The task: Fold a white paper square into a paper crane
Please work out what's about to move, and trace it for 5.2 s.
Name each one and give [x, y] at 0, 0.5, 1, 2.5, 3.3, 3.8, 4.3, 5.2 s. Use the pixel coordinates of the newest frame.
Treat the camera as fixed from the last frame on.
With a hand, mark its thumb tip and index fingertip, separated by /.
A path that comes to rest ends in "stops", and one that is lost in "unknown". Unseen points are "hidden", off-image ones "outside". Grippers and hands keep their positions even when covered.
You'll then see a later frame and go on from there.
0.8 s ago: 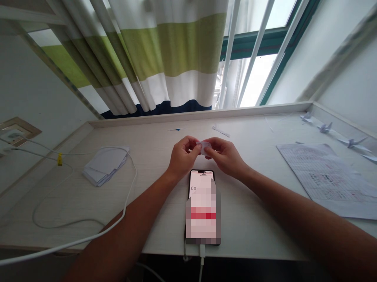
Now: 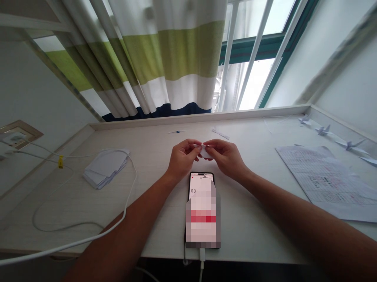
right hand: [204, 147]/[202, 146] [206, 143]/[201, 143] [208, 141]/[206, 142] [204, 146]/[204, 144] [205, 145]/[206, 143] [205, 146]/[207, 141] [204, 147]/[208, 142] [204, 145]/[205, 145]

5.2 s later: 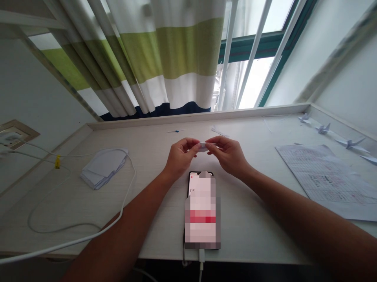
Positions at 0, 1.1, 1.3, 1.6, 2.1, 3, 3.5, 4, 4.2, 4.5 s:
left hand: [203, 144]/[200, 144] [204, 146]/[202, 148] [204, 146]/[201, 148] [204, 147]/[200, 148] [205, 147]/[199, 141] [203, 147]/[202, 148] [202, 147]/[197, 139] [204, 148]/[200, 140] [201, 146]/[198, 140] [200, 146]/[197, 136]

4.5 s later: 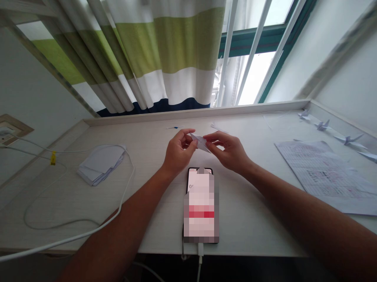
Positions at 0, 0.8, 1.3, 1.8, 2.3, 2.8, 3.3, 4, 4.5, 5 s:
small folded white paper: [201, 143] [204, 148] [200, 144] [198, 148] [199, 147] [200, 148] [203, 149] stops
left hand: [199, 142]/[197, 132] [205, 148]/[204, 137] [203, 147]/[207, 136] [204, 148]/[205, 135] [204, 144]/[199, 133] [209, 149]/[196, 144] [209, 146]/[199, 143] [210, 146]/[201, 145] [208, 144]/[200, 143] [207, 143]/[200, 143]
right hand: [204, 143]/[201, 140] [205, 143]/[204, 145] [204, 142]/[202, 147] [203, 147]/[204, 153] [207, 141]/[206, 145] [201, 145]/[199, 147] [203, 142]/[204, 146] stops

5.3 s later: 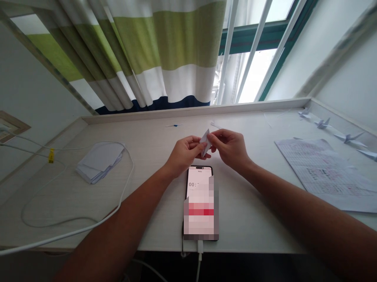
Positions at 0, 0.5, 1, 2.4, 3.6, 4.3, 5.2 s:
small folded white paper: [206, 143] [204, 141] [203, 139] [204, 140] [204, 150] stops
left hand: [211, 142]/[205, 141] [214, 145]/[209, 144] [212, 143]/[203, 142] [212, 147]/[205, 153] [203, 147]/[202, 145] [199, 152]/[202, 153] [202, 152]/[203, 155]
right hand: [206, 133]/[208, 139] [205, 133]/[208, 142] [204, 136]/[207, 145] [206, 136]/[209, 147] [206, 139]/[214, 152] [208, 148]/[205, 149] [206, 152]/[203, 156]

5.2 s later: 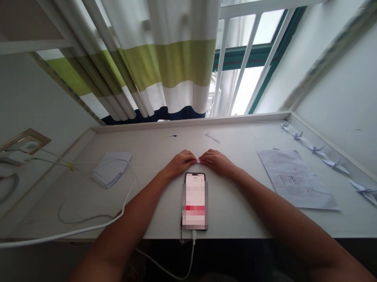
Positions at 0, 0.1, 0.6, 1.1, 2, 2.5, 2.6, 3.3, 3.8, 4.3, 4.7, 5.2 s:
left hand: [196, 161]/[198, 163] [196, 160]/[197, 163] [196, 162]/[196, 164] [197, 162]/[196, 164] [196, 159]/[194, 163] [196, 160]/[195, 162] [196, 160]/[195, 162] [196, 160]/[195, 162] [193, 158]/[193, 157] [194, 161]/[195, 162] [197, 164]/[200, 163] [196, 166]/[198, 166]
right hand: [200, 161]/[198, 164] [201, 161]/[199, 163] [202, 162]/[199, 164] [201, 161]/[199, 162] [203, 160]/[199, 157] [203, 160]/[199, 157] [203, 161]/[199, 157] [200, 159]/[198, 157] [206, 161]/[197, 160] [199, 167]/[198, 164] [204, 168]/[197, 165] [204, 167]/[197, 165]

